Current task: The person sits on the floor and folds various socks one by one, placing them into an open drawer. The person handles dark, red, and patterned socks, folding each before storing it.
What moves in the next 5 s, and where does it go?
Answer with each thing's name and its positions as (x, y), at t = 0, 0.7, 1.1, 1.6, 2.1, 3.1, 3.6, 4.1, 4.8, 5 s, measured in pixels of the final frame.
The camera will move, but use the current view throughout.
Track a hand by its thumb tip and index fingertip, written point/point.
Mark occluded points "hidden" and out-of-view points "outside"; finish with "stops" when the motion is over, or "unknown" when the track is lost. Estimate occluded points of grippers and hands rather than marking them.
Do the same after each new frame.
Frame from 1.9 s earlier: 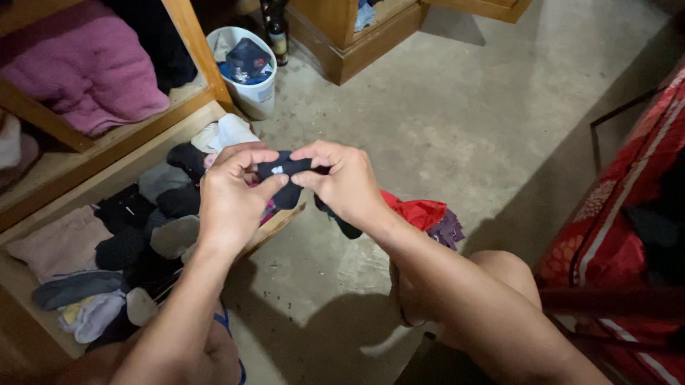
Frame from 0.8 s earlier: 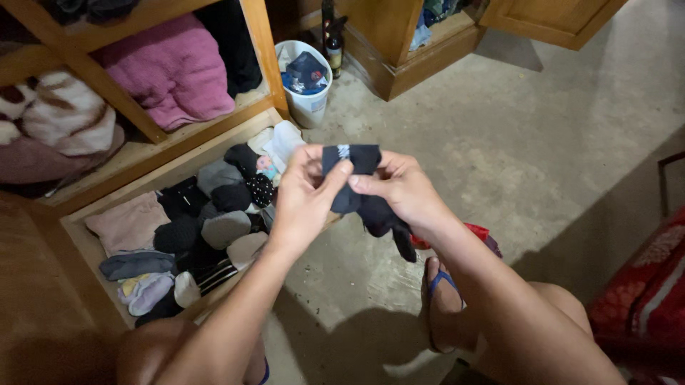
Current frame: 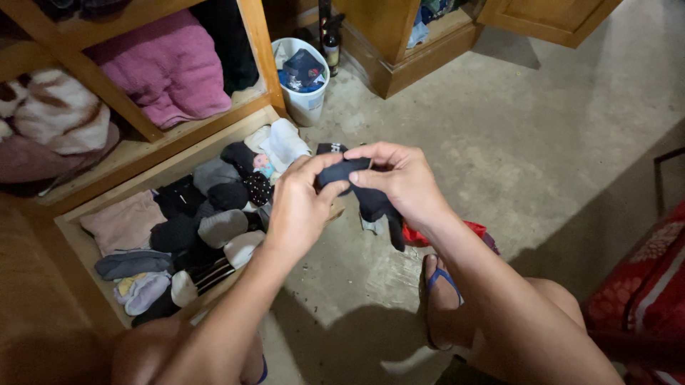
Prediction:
dark grey pair of socks: (356, 182) (364, 172) (366, 171) (337, 169) (348, 172) (338, 181) (339, 166) (345, 159) (358, 191) (347, 184)
left hand: (344, 183)/(337, 158) (348, 188)/(354, 188) (357, 191)/(359, 192) (312, 161)/(327, 158) (301, 160)/(311, 164) (324, 177)/(332, 176) (331, 164)/(332, 165) (348, 179)/(332, 154) (338, 176)/(340, 168) (322, 167)/(323, 169)
right hand: (354, 177)/(348, 158) (386, 146)/(389, 119) (392, 145)/(385, 116) (360, 186)/(351, 154) (372, 160)/(370, 160) (348, 188)/(349, 175) (350, 174)/(364, 174) (356, 180)/(351, 167) (367, 175)/(369, 176) (364, 170)/(365, 172)

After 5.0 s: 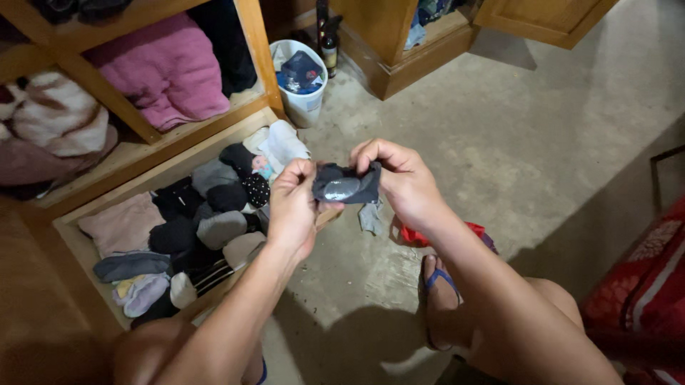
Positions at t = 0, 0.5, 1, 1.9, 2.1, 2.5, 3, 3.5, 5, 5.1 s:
dark grey pair of socks: (346, 185) (364, 186) (345, 163) (353, 163) (359, 168) (351, 169) (316, 169) (336, 172) (368, 166) (365, 164)
left hand: (321, 169)/(323, 170) (354, 201)/(352, 172) (350, 175)/(349, 172) (344, 173)/(331, 162) (336, 170)/(334, 165) (346, 179)/(333, 158) (312, 163)/(306, 157) (324, 167)/(321, 156) (339, 187)/(335, 185) (347, 193)/(335, 184)
right hand: (363, 171)/(364, 173) (373, 157)/(374, 163) (375, 168)/(371, 154) (359, 177)/(368, 161) (363, 174)/(375, 161) (364, 175)/(373, 166) (347, 180)/(346, 169) (335, 199)/(355, 140) (364, 164)/(381, 164) (362, 169)/(367, 153)

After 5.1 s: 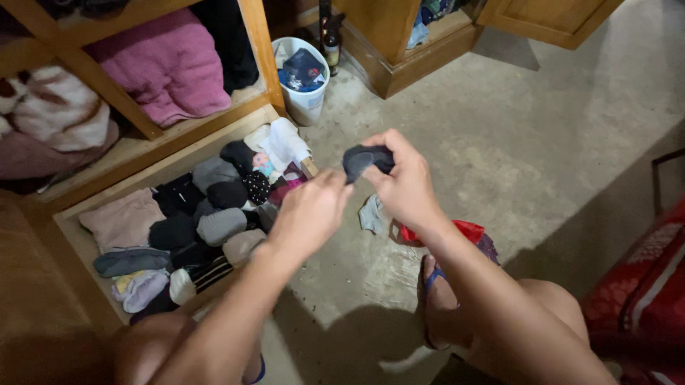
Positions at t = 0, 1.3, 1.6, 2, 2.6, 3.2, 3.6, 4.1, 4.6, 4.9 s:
dark grey pair of socks: (367, 161) (335, 165) (340, 171) (339, 164) (283, 215) (293, 211) (292, 209) stops
light grey sock: (372, 216) (372, 216) (372, 216) (372, 216) (372, 216) (372, 216) (372, 216) (372, 216) (406, 197) (467, 159)
left hand: (348, 191)/(337, 181) (340, 160)/(331, 155) (358, 190)/(340, 159) (349, 183)/(340, 156) (272, 220)/(283, 204) (292, 213)/(296, 213) (311, 200)/(308, 186) (393, 251)/(384, 237) (406, 180)/(403, 173) (475, 140)/(472, 130)
right hand: (364, 166)/(369, 150) (368, 166)/(370, 161) (360, 176)/(349, 159) (357, 169)/(350, 157) (357, 160)/(358, 148) (380, 150)/(383, 141) (434, 140)/(437, 134) (518, 143)/(521, 143) (512, 138)/(510, 136) (476, 168)/(479, 142)

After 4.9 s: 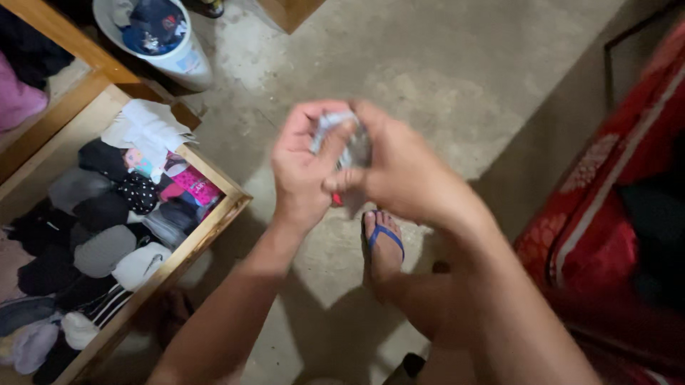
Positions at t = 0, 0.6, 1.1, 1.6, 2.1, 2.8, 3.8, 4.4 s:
light grey sock: (342, 144) (451, 91) (446, 122) (449, 137) (395, 133) (342, 234) (262, 180) (276, 172)
red fabric bag: (337, 198) (337, 198) (364, 165) (372, 163) (423, 215) (217, 226) (87, 137) (139, 168)
left hand: (338, 122)/(331, 106) (350, 219)/(348, 208) (352, 117)/(352, 112) (318, 67)/(328, 80) (382, 182)/(384, 141) (108, 187)/(139, 149) outside (39, 267)/outside
right hand: (330, 177)/(337, 130) (458, 76)/(455, 77) (462, 82)/(466, 99) (450, 152)/(449, 134) (390, 152)/(386, 149) (273, 248)/(243, 183) (187, 115)/(186, 106) (210, 117)/(221, 94)

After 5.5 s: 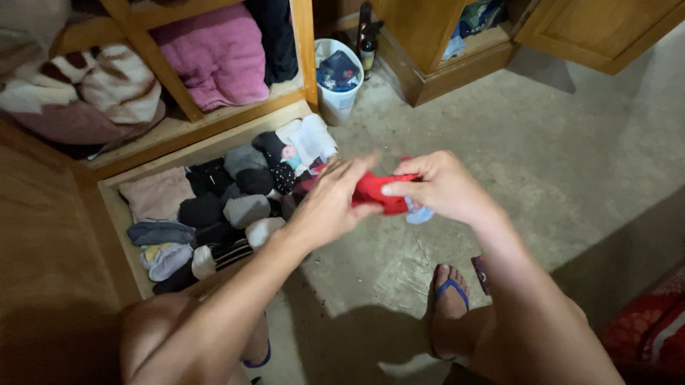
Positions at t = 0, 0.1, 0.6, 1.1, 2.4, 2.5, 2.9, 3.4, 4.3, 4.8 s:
light grey sock: (420, 213) (425, 200) (436, 225) (423, 211) (425, 176) (423, 165) (404, 210) (390, 204) (262, 212) (265, 215)
red fabric bag: (380, 192) (370, 196) (371, 191) (349, 194) (333, 172) (322, 178) (338, 182) (240, 169) (167, 184) (171, 177)
left hand: (376, 206)/(365, 163) (364, 187)/(355, 180) (329, 138)/(345, 132) (306, 137)/(322, 145) (312, 149)/(311, 141) (314, 156)/(303, 145) (326, 148)/(314, 143) (217, 156)/(210, 150) (119, 179)/(118, 177) (122, 178)/(107, 175)
right hand: (387, 190)/(387, 190) (400, 175)/(390, 153) (404, 169)/(390, 159) (388, 172)/(379, 162) (420, 150)/(408, 135) (402, 151)/(406, 130) (378, 198)/(377, 192) (371, 185)/(373, 171) (244, 201)/(247, 189) (246, 204)/(251, 198)

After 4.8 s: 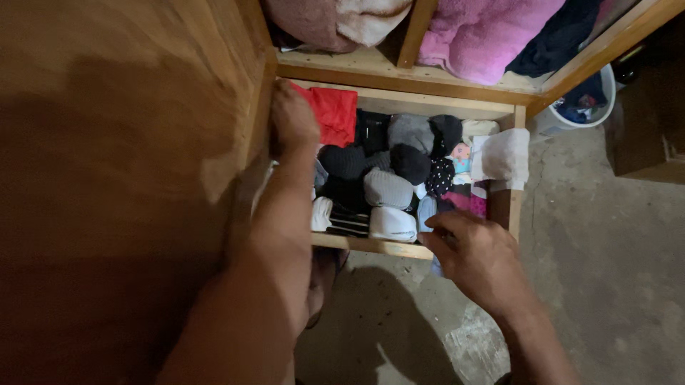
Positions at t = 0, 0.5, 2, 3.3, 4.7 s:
light grey sock: (438, 266) (434, 277) (529, 272) (350, 120) (302, 126)
red fabric bag: (327, 114) (314, 121) (307, 145) stops
left hand: (293, 95)/(283, 83) (339, 124)/(317, 100) (469, 148)/(454, 182) (340, 115)/(339, 106) (353, 131)/(307, 117)
right hand: (424, 239)/(430, 232) (425, 249)/(429, 239) (539, 287)/(578, 217) (490, 279)/(491, 262) (524, 233)/(567, 200)

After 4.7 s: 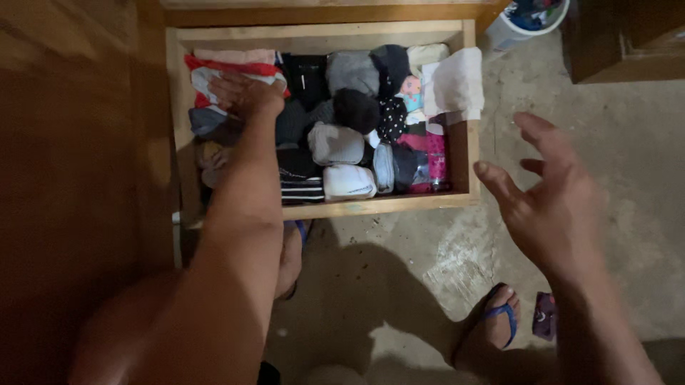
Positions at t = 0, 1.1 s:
purple patterned glove: (545, 315) (545, 337)
left hand: (283, 81)/(224, 73) (534, 271)/(545, 220)
right hand: (478, 172)/(523, 123) (557, 330)/(562, 328)

